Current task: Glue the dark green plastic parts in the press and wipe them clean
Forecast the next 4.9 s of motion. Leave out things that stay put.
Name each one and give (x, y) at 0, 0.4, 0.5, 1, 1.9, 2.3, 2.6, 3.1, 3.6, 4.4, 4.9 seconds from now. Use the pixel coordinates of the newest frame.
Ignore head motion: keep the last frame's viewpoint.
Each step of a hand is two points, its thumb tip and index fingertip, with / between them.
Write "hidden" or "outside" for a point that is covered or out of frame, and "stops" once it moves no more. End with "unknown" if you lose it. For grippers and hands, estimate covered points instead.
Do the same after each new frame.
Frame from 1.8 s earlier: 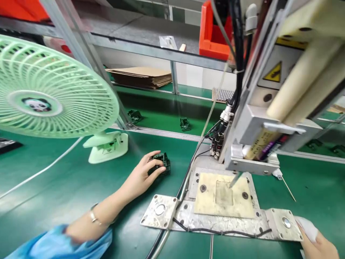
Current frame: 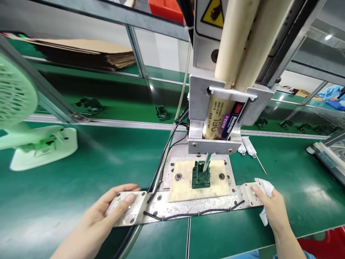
dark green plastic part: (201, 175) (201, 175) (201, 175) (201, 175) (201, 175) (201, 175) (201, 175) (201, 175) (201, 175) (201, 175) (200, 200)
left hand: (134, 193)/(136, 187) (133, 192)/(134, 188) (133, 193)/(135, 188) (135, 192)/(135, 188) (136, 192)/(136, 189) (135, 193)/(136, 190) (135, 193)/(136, 190) (135, 193)/(136, 190) (134, 194)/(135, 190) (186, 192)/(182, 161) (207, 185)/(204, 183)
right hand: (253, 186)/(253, 181) (256, 186)/(256, 183) (255, 186)/(255, 183) (256, 186)/(255, 184) (256, 187)/(258, 186) (256, 187)/(259, 190) (256, 187)/(259, 186) stops

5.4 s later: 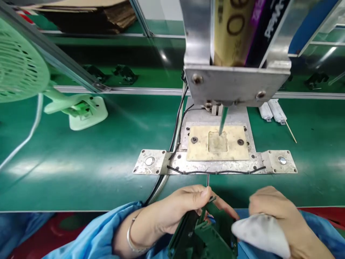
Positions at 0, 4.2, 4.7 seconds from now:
dark green plastic part: hidden (149, 117) (171, 151)
white wiping cloth: (261, 234) hidden (299, 169)
left hand: (216, 189)/(231, 225) (149, 119)/(146, 118) (163, 146)/(162, 129)

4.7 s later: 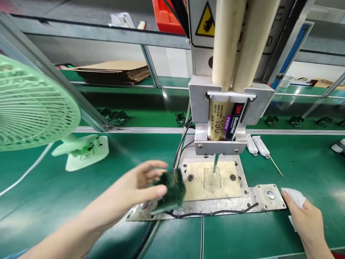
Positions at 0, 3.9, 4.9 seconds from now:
dark green plastic part: (169, 191) (213, 177) (213, 177)
white wiping cloth: (294, 202) (280, 197) (284, 199)
left hand: (166, 186)/(164, 169) (151, 191)/(153, 188) (152, 193)/(152, 189)
right hand: (283, 193)/(284, 195) (269, 186)/(268, 181) (270, 188)/(274, 188)

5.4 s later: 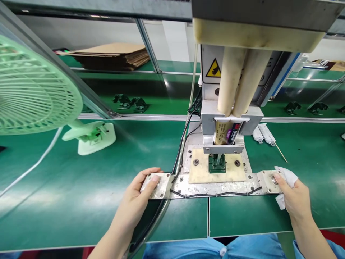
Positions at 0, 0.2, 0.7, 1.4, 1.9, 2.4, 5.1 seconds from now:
dark green plastic part: (217, 163) (217, 163) (217, 163) (215, 202) (217, 228) (221, 234) hidden
white wiping cloth: (286, 183) (285, 183) (286, 183) (293, 207) outside (256, 258) (292, 185)
left hand: (159, 175)/(158, 171) (158, 174)/(159, 171) (216, 175)/(208, 146) (225, 224)/(226, 187) (217, 247)/(229, 207) outside/(219, 210) (155, 153)/(147, 141)
right hand: (273, 173)/(276, 170) (273, 173)/(276, 171) (273, 173)/(277, 172) (270, 203)/(275, 193) (250, 235)/outside (241, 247)/(243, 257) (282, 183)/(281, 184)

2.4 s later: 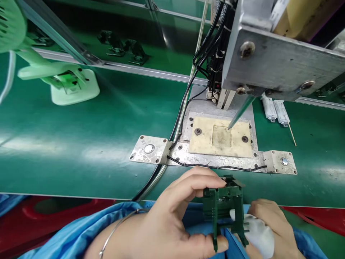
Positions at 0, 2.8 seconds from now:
white wiping cloth: (258, 235) (292, 168)
left hand: (225, 247)/(230, 189) (146, 111)/(136, 96)
right hand: (243, 222)/(243, 229) (282, 165)/(279, 165)

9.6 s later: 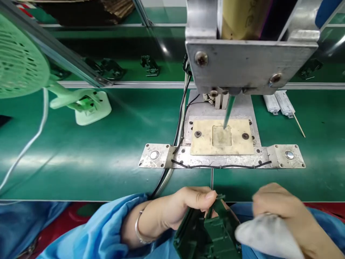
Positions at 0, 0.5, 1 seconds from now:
dark green plastic part: (208, 234) (213, 248) (197, 208)
left hand: (216, 197)/(218, 230) (226, 225)/(222, 240) outside/(188, 182)

